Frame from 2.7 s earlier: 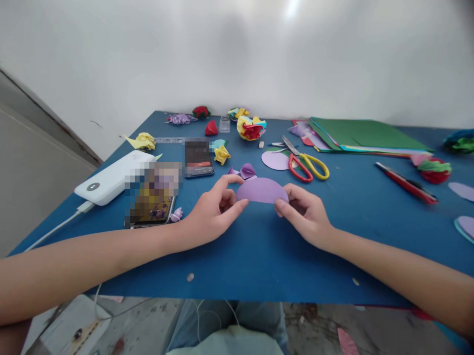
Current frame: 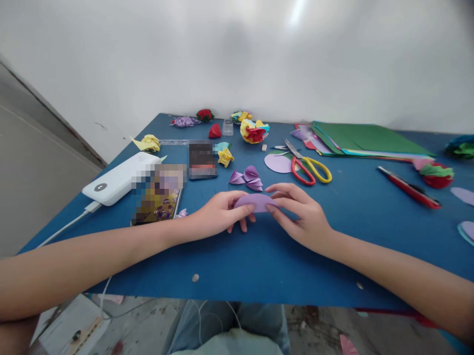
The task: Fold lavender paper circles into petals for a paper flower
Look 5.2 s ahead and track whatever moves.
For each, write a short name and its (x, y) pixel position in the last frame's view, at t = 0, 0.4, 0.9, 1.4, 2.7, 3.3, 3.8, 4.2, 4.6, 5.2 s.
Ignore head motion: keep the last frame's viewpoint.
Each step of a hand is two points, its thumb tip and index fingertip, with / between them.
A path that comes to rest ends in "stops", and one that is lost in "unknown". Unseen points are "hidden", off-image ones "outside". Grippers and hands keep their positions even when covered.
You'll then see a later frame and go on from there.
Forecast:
lavender paper circle: (256, 202) (254, 203) (256, 200) (254, 202) (254, 211) (260, 208) (263, 203) (262, 215) (259, 220) (255, 202)
left hand: (259, 208)/(260, 210) (258, 206)/(260, 207) (256, 208)/(259, 204) (255, 206)/(255, 209) (256, 220)/(250, 224) (252, 215)/(256, 221) (245, 210)/(255, 203) (261, 237)/(262, 202) (256, 218)/(258, 216) (250, 195)/(252, 215)
right hand: (273, 209)/(267, 208) (270, 210)/(267, 209) (268, 208)/(268, 190) (270, 205)/(269, 206) (270, 211)/(267, 213) (267, 214)/(267, 221) (276, 202)/(265, 195) (268, 211)/(263, 196) (267, 216)/(261, 200) (267, 210)/(265, 214)

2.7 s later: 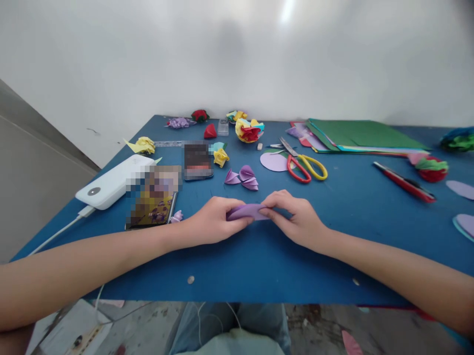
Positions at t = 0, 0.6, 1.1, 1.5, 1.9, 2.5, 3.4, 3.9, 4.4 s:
lavender paper circle: (250, 211) (255, 208) (258, 203) (257, 215) (254, 219) (250, 202) (251, 202) (252, 212) (254, 213)
left hand: (252, 219)/(246, 224) (247, 215)/(251, 221) (240, 210)/(250, 203) (257, 236)/(257, 201) (251, 217)/(254, 216) (244, 195)/(247, 215) (248, 200)/(252, 214) (241, 185)/(255, 205) (253, 203)/(253, 212)
right hand: (265, 211)/(262, 212) (263, 214)/(263, 220) (270, 201)/(260, 194) (263, 210)/(258, 195) (262, 216)/(256, 199) (262, 209)/(260, 213) (265, 205)/(255, 204) (276, 207)/(258, 203) (276, 208)/(259, 202)

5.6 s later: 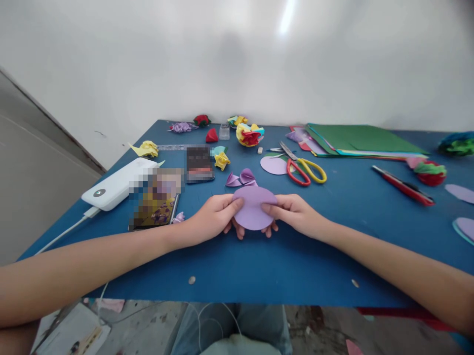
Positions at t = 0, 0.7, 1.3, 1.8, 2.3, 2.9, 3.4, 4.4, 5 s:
lavender paper circle: (254, 207) (256, 219) (255, 217) (259, 225) (256, 225) (252, 207) (259, 219) (253, 208) (253, 214)
left hand: (250, 199)/(250, 215) (252, 212)/(254, 214) (248, 204)/(239, 218) (245, 220)/(240, 227) (253, 229)/(257, 222) (246, 201)/(244, 217) (264, 250)/(259, 200) (244, 205)/(251, 199) (251, 206)/(250, 223)
right hand: (264, 208)/(259, 217) (275, 212)/(254, 205) (274, 213)/(260, 211) (265, 224)/(258, 215) (264, 222)/(260, 225) (270, 209)/(265, 220) (262, 214)/(273, 226) (265, 204)/(255, 198) (276, 209)/(256, 204)

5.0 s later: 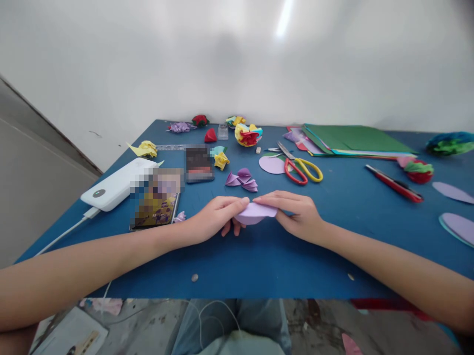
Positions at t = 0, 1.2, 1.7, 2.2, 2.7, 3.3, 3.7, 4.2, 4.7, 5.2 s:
lavender paper circle: (254, 212) (258, 224) (257, 233) (257, 237) (257, 241) (259, 229) (259, 221) (258, 220) (261, 221) (262, 218)
left hand: (252, 204)/(251, 221) (257, 216)/(240, 232) (256, 221)/(243, 236) (257, 221)/(247, 237) (257, 226)/(247, 242) (251, 234)/(262, 242) (254, 228)/(268, 225) (249, 220)/(259, 228) (246, 222)/(253, 222) (248, 215)/(246, 227)
right hand: (276, 208)/(256, 202) (273, 214)/(257, 207) (272, 230)/(257, 220) (272, 232)/(258, 223) (273, 241)/(257, 232) (270, 232)/(258, 219) (269, 222)/(262, 212) (264, 242)/(259, 219) (265, 217)/(261, 217) (264, 212)/(260, 216)

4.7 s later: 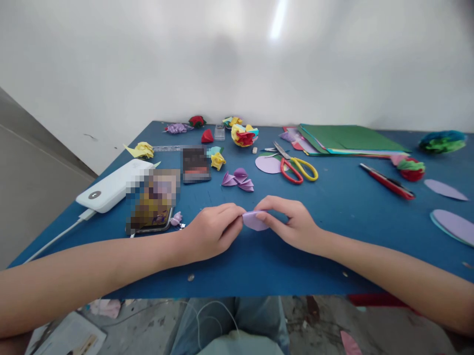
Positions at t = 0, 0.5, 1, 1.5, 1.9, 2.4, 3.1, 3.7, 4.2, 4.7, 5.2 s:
lavender paper circle: (256, 220) (257, 217) (256, 220) (254, 222) (254, 223) (254, 225) (250, 230) (242, 215) (244, 207) (244, 219) (243, 218)
left hand: (241, 221)/(248, 221) (243, 214)/(242, 226) (249, 214)/(243, 228) (251, 225)/(244, 236) (249, 229)/(245, 234) (250, 231)/(249, 239) (249, 233)/(241, 243) (241, 204)/(234, 221) (243, 205)/(237, 219) (247, 221)/(241, 234) (247, 215)/(235, 233)
right hand: (260, 216)/(256, 216) (259, 211)/(255, 216) (259, 212)/(255, 218) (258, 217)/(256, 222) (255, 220)/(252, 222) (256, 222)/(256, 228) (243, 216)/(253, 232) (245, 205)/(254, 225) (252, 206)/(258, 222) (251, 208)/(252, 216) (251, 218)/(255, 233)

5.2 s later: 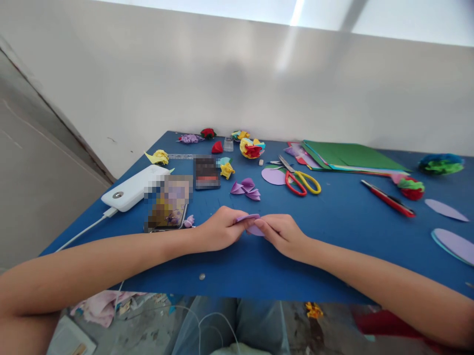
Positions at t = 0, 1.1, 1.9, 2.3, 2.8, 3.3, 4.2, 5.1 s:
left hand: (256, 221)/(245, 236) (247, 204)/(254, 208) (253, 215)/(253, 220) (249, 215)/(257, 217) (250, 216)/(259, 216) (252, 214)/(256, 216) (248, 214)/(261, 212) (249, 216)/(259, 219)
right hand: (259, 224)/(262, 239) (264, 233)/(253, 233) (260, 223)/(258, 220) (262, 217)/(258, 215) (262, 216)/(260, 215) (264, 217)/(260, 214) (264, 217)/(256, 211) (261, 220)/(260, 220)

